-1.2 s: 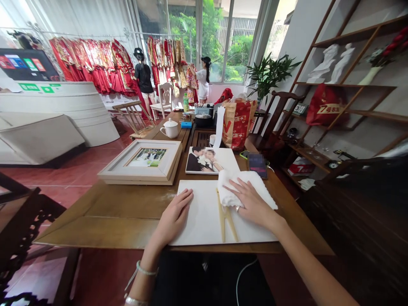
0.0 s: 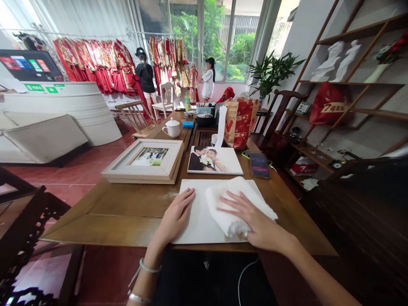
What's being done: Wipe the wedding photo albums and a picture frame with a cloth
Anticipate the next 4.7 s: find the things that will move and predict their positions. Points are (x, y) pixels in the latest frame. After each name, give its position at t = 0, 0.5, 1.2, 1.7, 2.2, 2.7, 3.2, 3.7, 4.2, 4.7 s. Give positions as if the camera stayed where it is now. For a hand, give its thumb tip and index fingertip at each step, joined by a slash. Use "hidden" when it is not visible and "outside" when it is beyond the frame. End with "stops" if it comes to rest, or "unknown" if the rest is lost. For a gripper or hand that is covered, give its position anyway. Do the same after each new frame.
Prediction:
white folded cloth: (238, 206) (262, 192) (245, 237) (237, 185) (230, 238) (229, 212) (237, 230) (204, 182) (236, 193) (222, 189)
right hand: (247, 231)/(217, 211) (253, 203)/(243, 186) (264, 279)/(217, 240) (234, 200)/(217, 184) (243, 279)/(202, 242) (219, 234)/(205, 213) (246, 268)/(214, 236) (191, 190)/(190, 188) (234, 208)/(223, 191) (208, 206)/(201, 185)

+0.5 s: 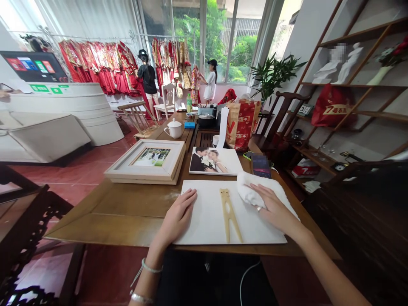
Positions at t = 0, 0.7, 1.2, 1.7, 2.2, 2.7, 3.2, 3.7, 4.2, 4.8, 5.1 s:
white folded cloth: (264, 194) (247, 238) (239, 186) (233, 239) (231, 213) (239, 231) (206, 182) (238, 194) (224, 190) (236, 233) (241, 188)
right hand: (255, 204)/(245, 187) (266, 280)/(219, 241) (236, 201)/(219, 185) (246, 279)/(204, 242) (221, 235)/(207, 213) (248, 270)/(216, 237) (193, 190)/(193, 188) (236, 209)/(225, 192) (210, 207)/(203, 186) (256, 259)/(223, 226) (242, 207)/(226, 185)

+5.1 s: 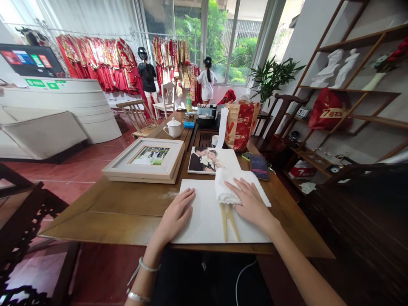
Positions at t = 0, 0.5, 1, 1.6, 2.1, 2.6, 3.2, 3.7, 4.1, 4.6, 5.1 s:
white folded cloth: (240, 188) (242, 246) (246, 193) (253, 253) (247, 185) (268, 244) (257, 190) (257, 218) (254, 188) (238, 208) (245, 188)
right hand: (241, 206)/(225, 185) (258, 282)/(220, 244) (242, 210)/(226, 188) (265, 293)/(228, 259) (247, 200)/(229, 183) (284, 278)/(245, 242) (253, 193)/(245, 180) (271, 245)/(234, 217) (254, 199)/(241, 183) (252, 234)/(219, 211) (243, 202)/(227, 186)

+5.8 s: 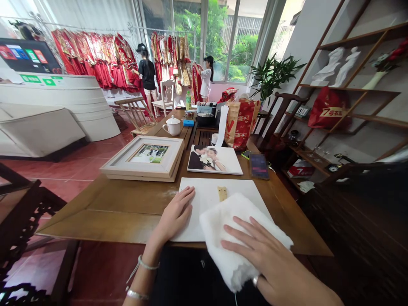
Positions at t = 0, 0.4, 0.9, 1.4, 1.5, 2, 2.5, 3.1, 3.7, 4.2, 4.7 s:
white folded cloth: (241, 235) (233, 199) (230, 255) (213, 183) (201, 180) (228, 188) (219, 199) (240, 207) (229, 233) (238, 184) (239, 233)
right hand: (267, 279)/(219, 246) (226, 221)/(211, 197) (220, 284)/(199, 266) (205, 191)/(196, 183) (196, 187)/(187, 182) (224, 200)/(211, 186) (209, 219)/(197, 197) (246, 231)/(218, 207) (241, 272)/(200, 236) (237, 201)/(220, 183) (254, 272)/(212, 236)

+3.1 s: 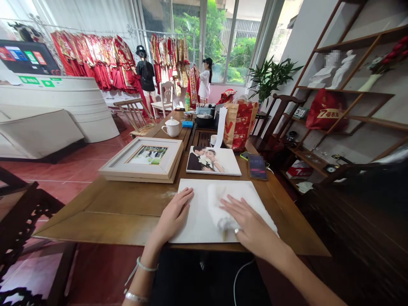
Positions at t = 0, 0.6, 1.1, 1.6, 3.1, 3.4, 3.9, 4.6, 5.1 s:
white folded cloth: (238, 208) (228, 235) (237, 186) (238, 234) (256, 194) (253, 201) (277, 216) (262, 218) (258, 195)
right hand: (244, 232)/(217, 208) (239, 273)/(198, 238) (235, 203)/(219, 185) (253, 273)/(211, 238) (255, 211)/(235, 191) (250, 222)/(229, 197) (271, 231)/(254, 207) (263, 245)/(236, 212) (245, 201)/(239, 187)

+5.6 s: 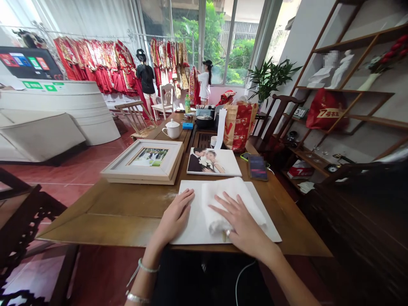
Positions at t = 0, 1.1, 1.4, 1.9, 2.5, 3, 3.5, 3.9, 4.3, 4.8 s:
white folded cloth: (231, 206) (226, 226) (237, 217) (215, 245) (221, 188) (205, 185) (225, 191) (225, 246) (246, 195) (229, 236)
right hand: (234, 233)/(208, 207) (230, 262)/(200, 227) (238, 243)/(219, 220) (202, 281)/(189, 247) (212, 197)/(207, 193) (200, 194)/(193, 192) (216, 208)/(208, 192) (222, 282)/(200, 253) (238, 210)/(225, 190) (241, 271)/(204, 239)

